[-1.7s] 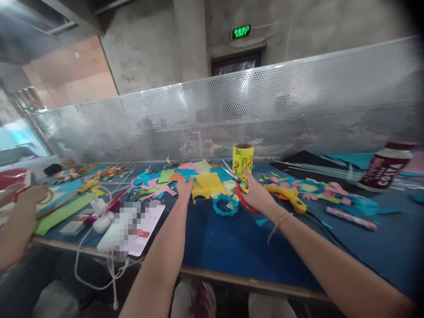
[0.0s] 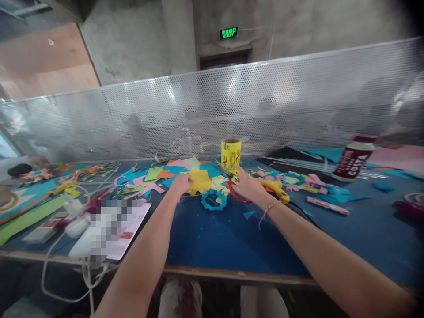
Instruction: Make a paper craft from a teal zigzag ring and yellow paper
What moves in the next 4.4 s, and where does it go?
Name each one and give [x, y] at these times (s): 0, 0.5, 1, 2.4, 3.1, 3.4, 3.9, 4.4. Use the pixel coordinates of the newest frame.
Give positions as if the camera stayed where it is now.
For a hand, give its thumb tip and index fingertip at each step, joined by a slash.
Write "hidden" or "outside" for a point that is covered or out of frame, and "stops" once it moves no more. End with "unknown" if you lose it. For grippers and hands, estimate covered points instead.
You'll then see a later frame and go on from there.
yellow paper sheet: [199, 182] [197, 178] [196, 176] [194, 165] [206, 164] stops
left hand: [197, 182]/[193, 182] [197, 200]/[201, 185] [188, 180]/[192, 177] [183, 161]/[183, 156] [194, 163]/[191, 157] [195, 164]/[193, 158] [194, 161]/[192, 156] [195, 161]/[192, 156]
right hand: [226, 182]/[235, 168] [228, 180]/[236, 168] [230, 180]/[236, 167] [229, 179]/[230, 180] [227, 170]/[231, 178] stops

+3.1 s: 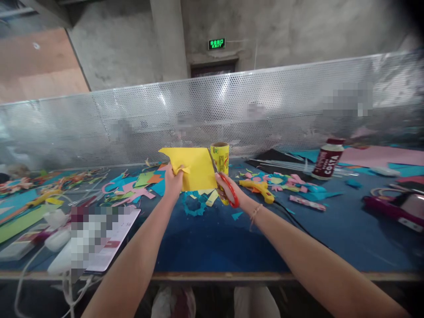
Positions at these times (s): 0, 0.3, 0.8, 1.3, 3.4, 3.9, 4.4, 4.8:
yellow paper sheet: [193, 168] [194, 168] [193, 168] [193, 168] [186, 179] stops
right hand: [214, 173]/[219, 181] [215, 172]/[217, 180] [214, 171]/[218, 181] [215, 171]/[218, 181] [212, 184]/[222, 188] stops

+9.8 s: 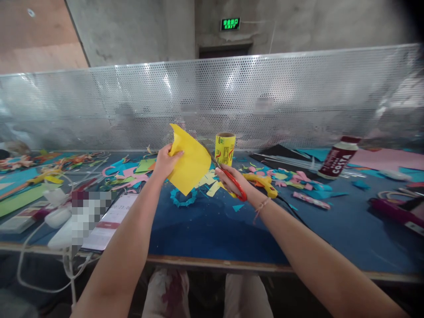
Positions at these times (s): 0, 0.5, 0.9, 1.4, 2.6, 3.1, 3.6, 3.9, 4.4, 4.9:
yellow paper sheet: [189, 163] [185, 164] [184, 167] [182, 171] [183, 170] [185, 170] [183, 172] [183, 170] [181, 168] [184, 165]
left hand: [183, 152]/[181, 148] [181, 153]/[179, 149] [183, 155]/[181, 152] [184, 156]/[182, 155] [184, 154]/[182, 155] [186, 155]/[183, 155] [187, 156]/[186, 157] [189, 153]/[187, 156] [190, 151]/[187, 154] [194, 149]/[191, 152]

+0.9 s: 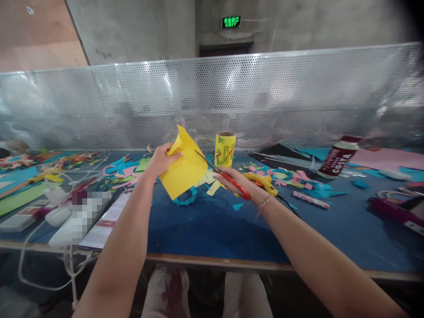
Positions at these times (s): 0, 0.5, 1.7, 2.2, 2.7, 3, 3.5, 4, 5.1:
yellow paper sheet: [184, 166] [182, 170] [183, 169] [185, 169] [183, 170] [183, 169] [181, 167] [184, 164] [200, 147]
left hand: [183, 154]/[181, 151] [184, 155]/[182, 154] [184, 153]/[183, 154] [186, 154]/[184, 154] [187, 155]/[186, 156] [189, 152]/[187, 155] [191, 150]/[187, 153] [195, 148]/[191, 151] [201, 129]/[204, 102]
right hand: [213, 176]/[220, 181] [215, 180]/[220, 184] [215, 179]/[218, 183] [214, 178]/[218, 182] [216, 183]/[216, 179] [214, 182]/[214, 180] [215, 183]/[215, 180] [215, 178]/[221, 181] [220, 164]/[219, 174]

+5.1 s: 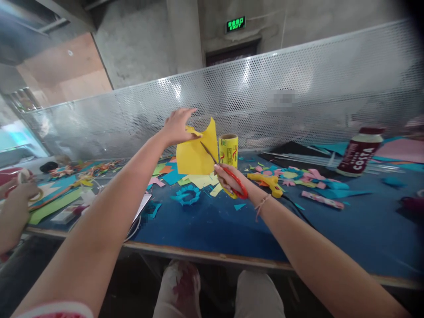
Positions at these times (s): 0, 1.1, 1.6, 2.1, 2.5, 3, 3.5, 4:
yellow paper sheet: [197, 152] [206, 147] [199, 146] [198, 150] [196, 149] [196, 149] [200, 147] [202, 147]
left hand: [197, 136]/[198, 112] [203, 158]/[196, 153] [190, 154]/[182, 150] [200, 159]/[191, 152] [202, 162]/[188, 154] [203, 162]/[191, 154] [201, 161]/[191, 152] [202, 160]/[194, 153]
right hand: [214, 166]/[216, 175] [222, 159]/[221, 171] [218, 164]/[216, 173] [214, 166]/[214, 175] [210, 167]/[213, 175] stops

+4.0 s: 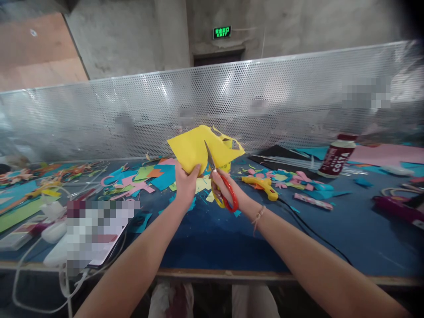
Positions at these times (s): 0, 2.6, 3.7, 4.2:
yellow paper sheet: [201, 149] [206, 155] [205, 159] [201, 161]
left hand: [201, 164]/[191, 156] [197, 163]/[193, 172] [202, 168]/[198, 165] [197, 165]/[194, 162]

